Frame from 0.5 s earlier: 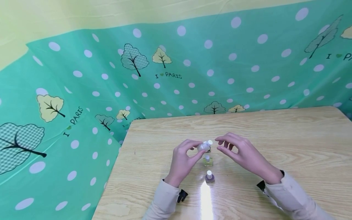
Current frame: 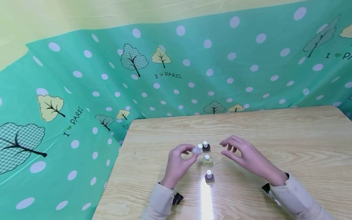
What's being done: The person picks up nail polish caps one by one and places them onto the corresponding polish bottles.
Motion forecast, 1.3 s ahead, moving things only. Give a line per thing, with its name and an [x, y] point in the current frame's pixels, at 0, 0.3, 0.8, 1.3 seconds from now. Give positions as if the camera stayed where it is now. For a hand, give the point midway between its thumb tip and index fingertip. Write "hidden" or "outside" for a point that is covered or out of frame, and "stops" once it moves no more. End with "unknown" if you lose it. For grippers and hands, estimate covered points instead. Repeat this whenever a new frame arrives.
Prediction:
pale lavender nail polish bottle with white cap: [197, 149] [195, 153] [193, 157] hidden
left hand: [195, 152] [193, 156] [191, 160] unknown
right hand: [220, 150] [224, 152] [228, 156] unknown

